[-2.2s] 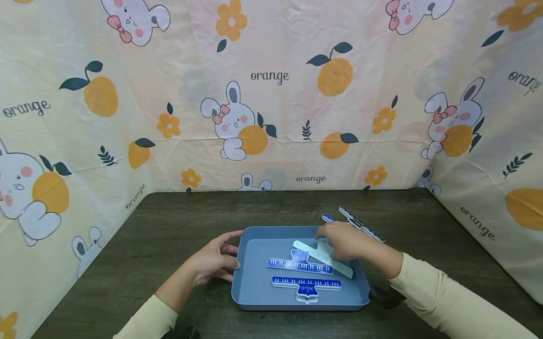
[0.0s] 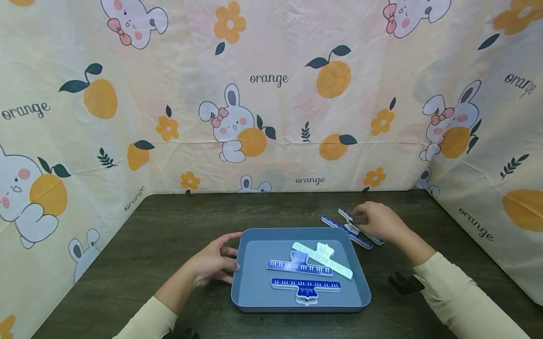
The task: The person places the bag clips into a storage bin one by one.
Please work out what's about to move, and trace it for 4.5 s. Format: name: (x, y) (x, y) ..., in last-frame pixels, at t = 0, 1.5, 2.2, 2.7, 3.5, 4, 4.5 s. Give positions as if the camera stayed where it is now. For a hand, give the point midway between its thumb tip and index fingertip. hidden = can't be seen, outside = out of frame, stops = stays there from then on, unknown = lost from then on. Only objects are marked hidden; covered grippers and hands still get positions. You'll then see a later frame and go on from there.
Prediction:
black piano-pattern bag clip: (360, 226) (362, 227) (370, 229) (373, 226) (369, 226) (362, 229) (356, 233)
right hand: (356, 222) (358, 228) (366, 230) (368, 227) (364, 228) (360, 232) (354, 237)

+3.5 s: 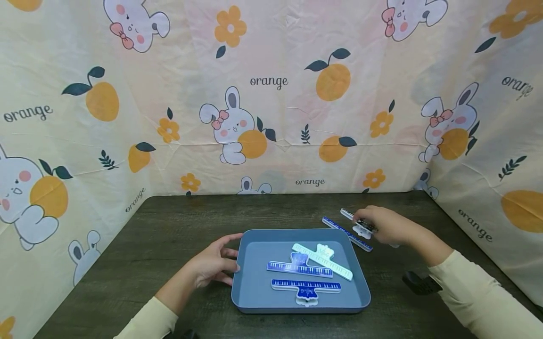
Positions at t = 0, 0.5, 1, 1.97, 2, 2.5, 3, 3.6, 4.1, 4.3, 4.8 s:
black piano-pattern bag clip: (367, 227) (361, 229) (355, 233) (333, 249) (332, 249) (316, 260) (298, 259) (282, 255) (274, 253) stops
right hand: (364, 229) (360, 233) (353, 238) (335, 253) (334, 254) (317, 263) (298, 263) (279, 261) (270, 257) (270, 256) (274, 252)

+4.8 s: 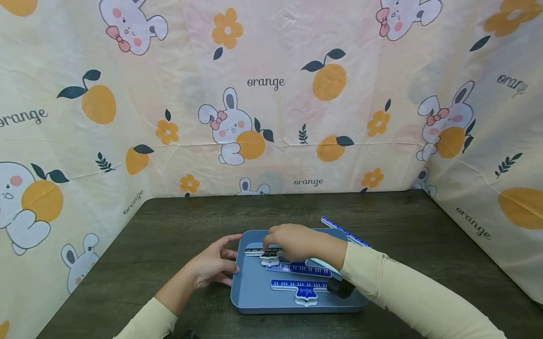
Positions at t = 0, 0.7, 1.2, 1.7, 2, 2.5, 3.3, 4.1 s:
right hand: (272, 253) (282, 257) (299, 254) (317, 242) (326, 234) (337, 224) (346, 227) (339, 234)

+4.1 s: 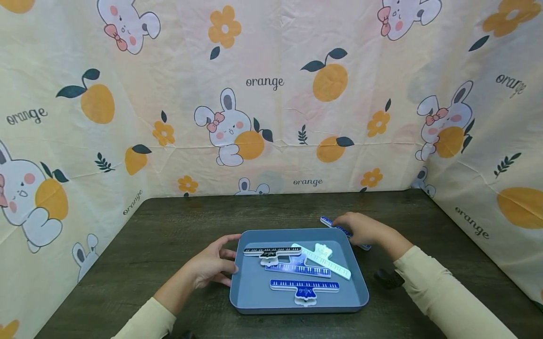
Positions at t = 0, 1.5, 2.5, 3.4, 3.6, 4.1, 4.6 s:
dark blue piano-pattern bag clip: (345, 233) (362, 232) (368, 228) (361, 226) (357, 226) (344, 233) (330, 240)
right hand: (338, 234) (360, 236) (366, 232) (360, 231) (357, 231) (345, 238) (333, 246)

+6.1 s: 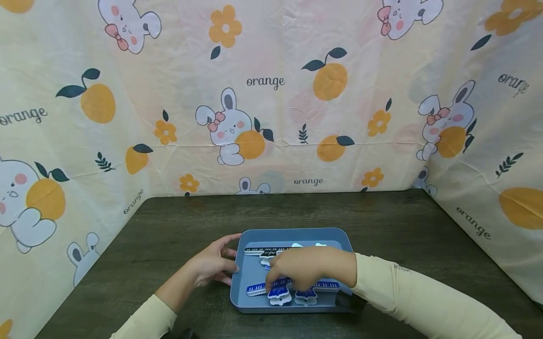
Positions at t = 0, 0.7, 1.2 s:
right hand: (280, 289) (276, 294) (291, 286)

